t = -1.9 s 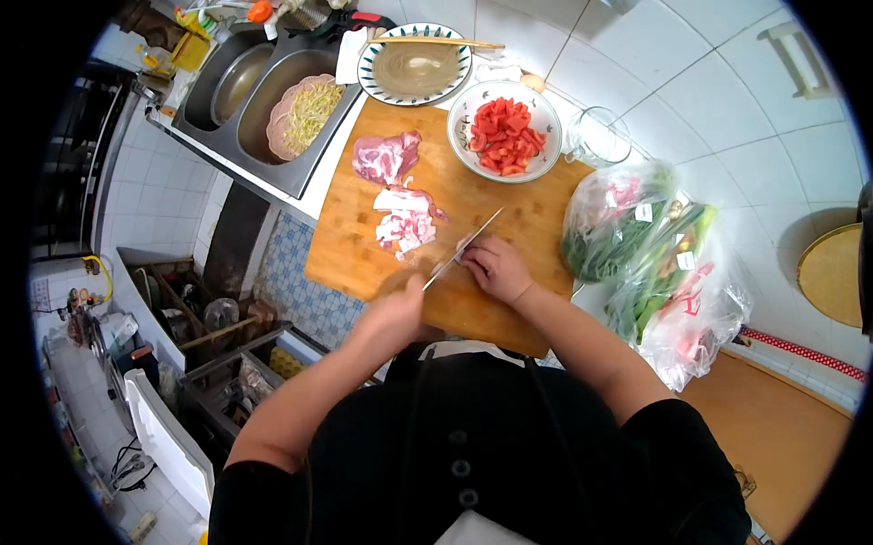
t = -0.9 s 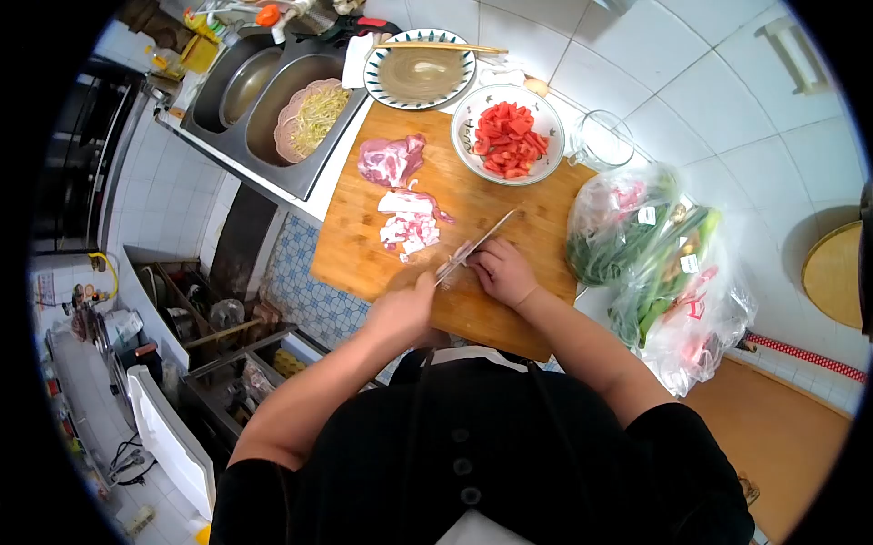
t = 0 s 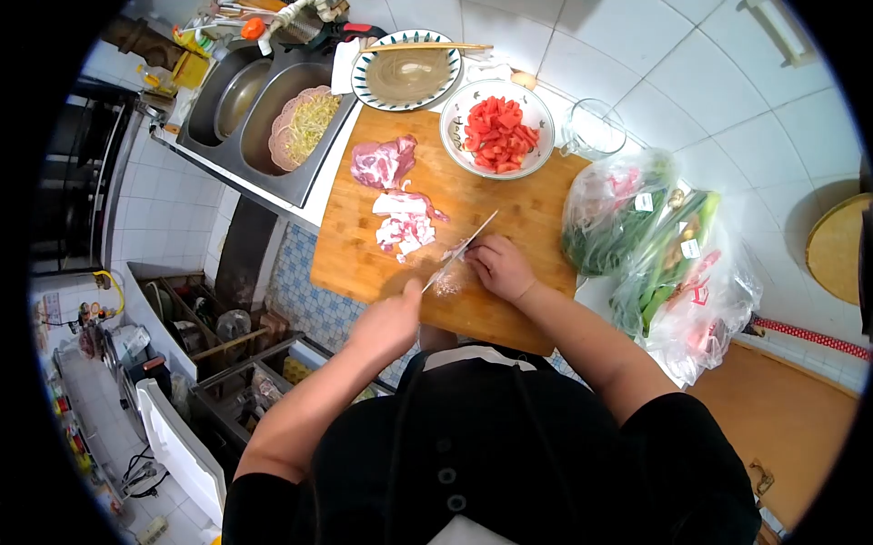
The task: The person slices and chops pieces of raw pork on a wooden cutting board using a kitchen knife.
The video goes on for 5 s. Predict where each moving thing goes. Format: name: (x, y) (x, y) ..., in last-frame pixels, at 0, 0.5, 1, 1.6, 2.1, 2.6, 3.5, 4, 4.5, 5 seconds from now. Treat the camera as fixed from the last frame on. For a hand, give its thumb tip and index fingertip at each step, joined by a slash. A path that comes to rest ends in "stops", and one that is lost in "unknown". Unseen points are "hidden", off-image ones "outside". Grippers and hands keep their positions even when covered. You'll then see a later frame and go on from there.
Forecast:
steel cleaver with black handle: (457, 253) (495, 216) (440, 238) (445, 256) (440, 250) (435, 258) (465, 234) (462, 241) (437, 267) (470, 221)
left hand: (410, 308)/(406, 297) (447, 274)/(442, 259) (403, 294)/(390, 285) (396, 318)/(392, 307) (399, 307)/(395, 291) (397, 311)/(390, 299) (420, 291)/(418, 278) (418, 292)/(417, 279) (390, 326)/(387, 316) (428, 277)/(426, 261)

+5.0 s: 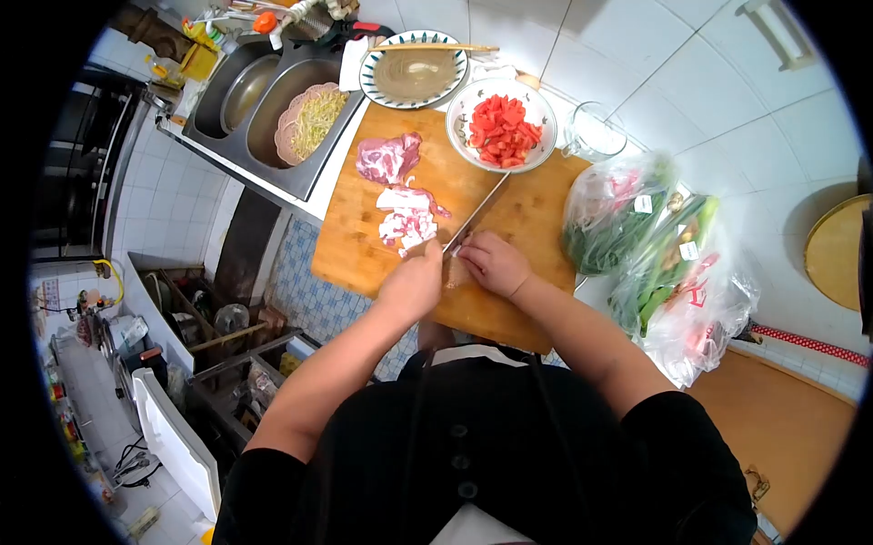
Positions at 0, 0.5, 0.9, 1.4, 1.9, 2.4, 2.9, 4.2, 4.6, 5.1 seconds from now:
steel cleaver with black handle: (472, 218) (438, 244) (458, 228) (432, 259) (413, 313) (383, 271) (354, 283) (390, 246) (408, 252) (421, 247)
thick strip of pork belly: (406, 199) (406, 199) (406, 199) (406, 199) (406, 199) (406, 199) (377, 204) (487, 202) (474, 249) (459, 248)
pile of diced pork: (406, 228) (406, 228) (406, 228) (406, 228) (406, 228) (393, 222) (377, 239) (390, 223) (403, 221) (403, 221)
left hand: (429, 272)/(428, 256) (397, 296)/(389, 289) (417, 280)/(414, 273) (385, 311)/(384, 299) (361, 325)/(359, 323) (341, 273)/(336, 274) (311, 304)/(305, 305) (360, 280)/(355, 276) (378, 300)/(370, 295) (389, 310)/(385, 285)
right hand: (465, 262)/(462, 253) (467, 260)/(462, 250) (466, 259)/(461, 252) (467, 251)/(464, 247) (434, 257)/(426, 248) (398, 247)/(387, 242) (371, 229)/(372, 225) (479, 203)/(487, 179) (482, 250)/(495, 242) (455, 255)/(459, 250)

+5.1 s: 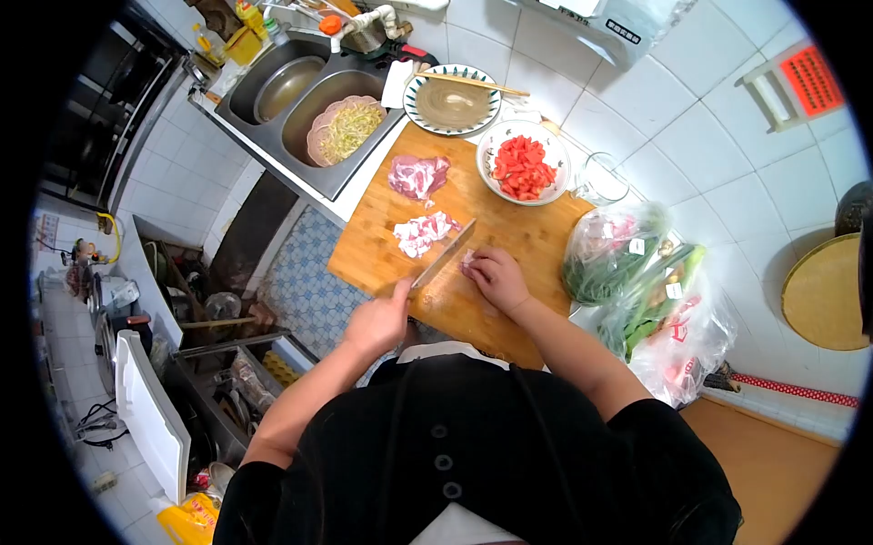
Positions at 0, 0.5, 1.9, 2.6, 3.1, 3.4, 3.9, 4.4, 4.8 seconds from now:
steel cleaver with black handle: (442, 258) (464, 266) (489, 250) (456, 270) (499, 236) (495, 237) (459, 293) (435, 312) (415, 315)
thick strip of pork belly: (472, 264) (470, 262) (476, 262) (472, 267) (481, 260) (478, 263) (504, 257) (507, 264) (507, 264)
left hand: (404, 310)/(403, 286) (421, 319)/(420, 309) (443, 286)/(442, 280) (409, 320)/(405, 307) (456, 278)/(455, 268) (459, 274)/(457, 265) (423, 336)/(420, 323) (421, 336)/(419, 322) (372, 353)/(373, 344)
right hand: (469, 269)/(473, 265) (466, 271)/(477, 271) (473, 271)/(478, 268) (477, 271)/(482, 269) (476, 276)/(480, 272) (474, 281)/(479, 276) (504, 262)/(503, 251) (438, 295)/(432, 292) (471, 257)/(464, 250)

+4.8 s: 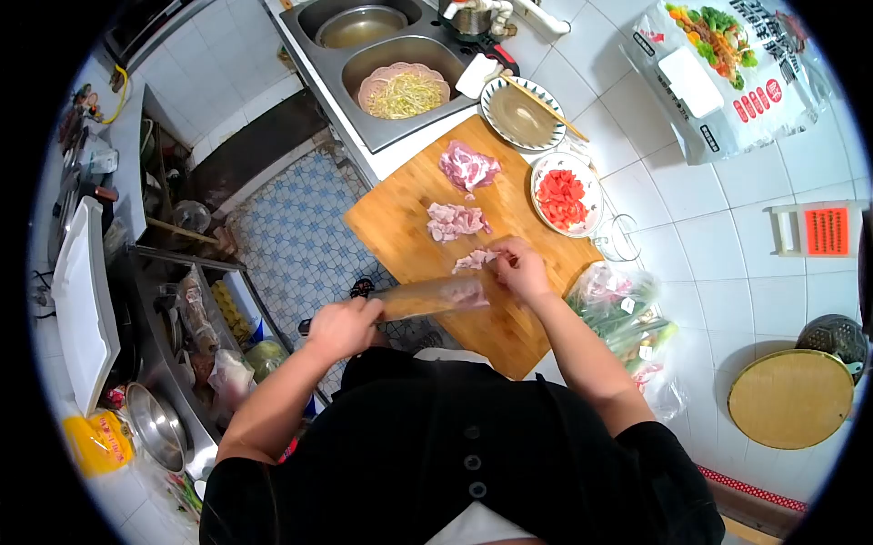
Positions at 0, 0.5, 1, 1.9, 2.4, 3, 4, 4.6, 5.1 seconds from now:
steel cleaver with black handle: (428, 297) (435, 268) (453, 248) (490, 229) (472, 224) (469, 243) (417, 274) (415, 270) (444, 262)
left hand: (369, 321)/(373, 312) (388, 304)/(384, 293) (412, 290)/(399, 285) (443, 272)/(443, 262) (438, 257)/(433, 243) (411, 264)/(409, 255) (360, 288)/(359, 280) (360, 294)/(357, 286) (397, 295)/(391, 286)
right hand: (495, 261)/(491, 253) (503, 258)/(502, 249) (487, 256)/(489, 245) (473, 268)/(475, 262) (475, 268)/(474, 261) (527, 249)/(525, 245) (500, 247)/(490, 225) (483, 233)/(482, 209) (512, 272)/(517, 247)

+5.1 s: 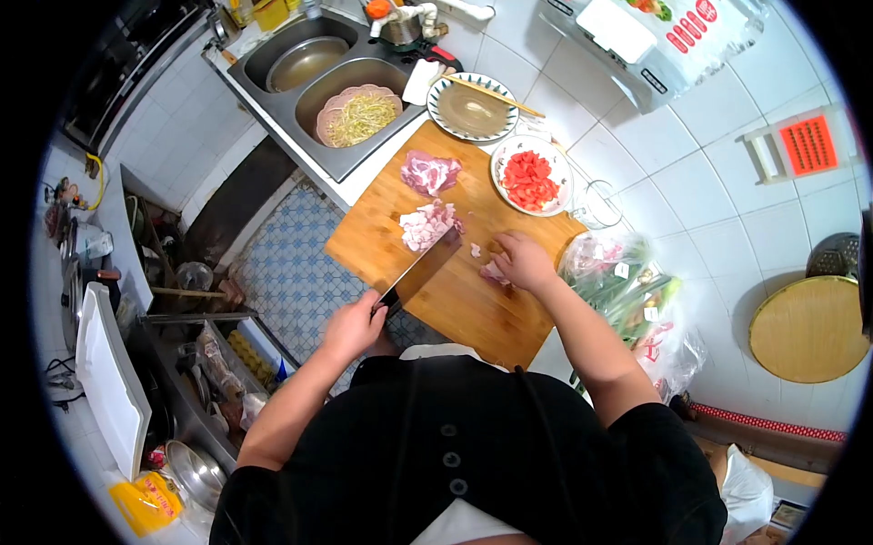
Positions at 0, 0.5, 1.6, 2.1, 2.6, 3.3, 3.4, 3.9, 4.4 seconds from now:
steel cleaver with black handle: (420, 270) (427, 244) (483, 237) (475, 232) (454, 262) (480, 230) (469, 246) (459, 264) (469, 253)
thick strip of pork belly: (495, 272) (479, 258) (465, 261) (457, 265) (461, 264) (463, 262) (466, 263) stops
left hand: (383, 311)/(376, 304) (392, 278)/(381, 275) (441, 279)/(438, 272) (437, 274)/(434, 268) (410, 314)/(407, 307) (442, 274)/(438, 261) (429, 291)/(426, 280) (414, 315)/(411, 307) (437, 300)/(429, 285)
right hand: (492, 264)/(493, 238) (473, 268)/(487, 250) (464, 264)/(471, 261) (463, 268)/(470, 263) (464, 267)/(471, 263) stops

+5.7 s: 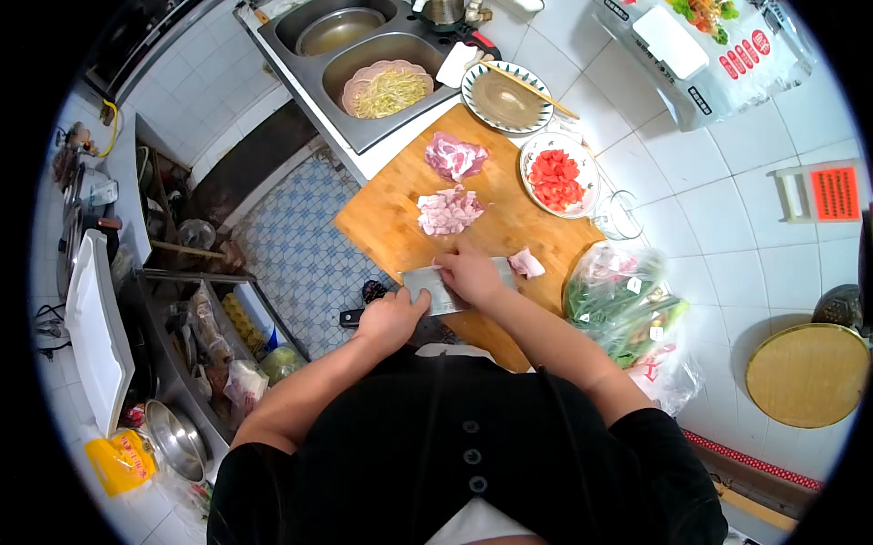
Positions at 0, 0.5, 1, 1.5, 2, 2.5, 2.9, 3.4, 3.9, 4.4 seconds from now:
steel cleaver with black handle: (447, 287) (412, 291) (407, 290) (407, 292) (419, 282) (409, 245) (461, 245) (464, 249) (491, 237) (466, 244)
thick strip of pork belly: (527, 263) (527, 263) (527, 263) (523, 262) (520, 261) (479, 247) (477, 246) (476, 243) (481, 243) (484, 248)
left hand: (412, 315)/(418, 300) (361, 320)/(369, 312) (356, 314)/(363, 304) (356, 322)/(360, 309) (362, 315)/(369, 298) (370, 300)/(366, 289) (415, 287)/(406, 282) (405, 286)/(404, 280) (437, 265)/(436, 259) (408, 276)/(406, 270)
right hand: (442, 276)/(439, 263) (467, 265)/(468, 239) (449, 268)/(440, 253) (456, 228)/(442, 205) (512, 263)/(529, 257) (490, 276)/(483, 258) (481, 263)/(477, 254) (482, 263)/(478, 253) (483, 266)/(477, 254) (489, 266)/(486, 255)

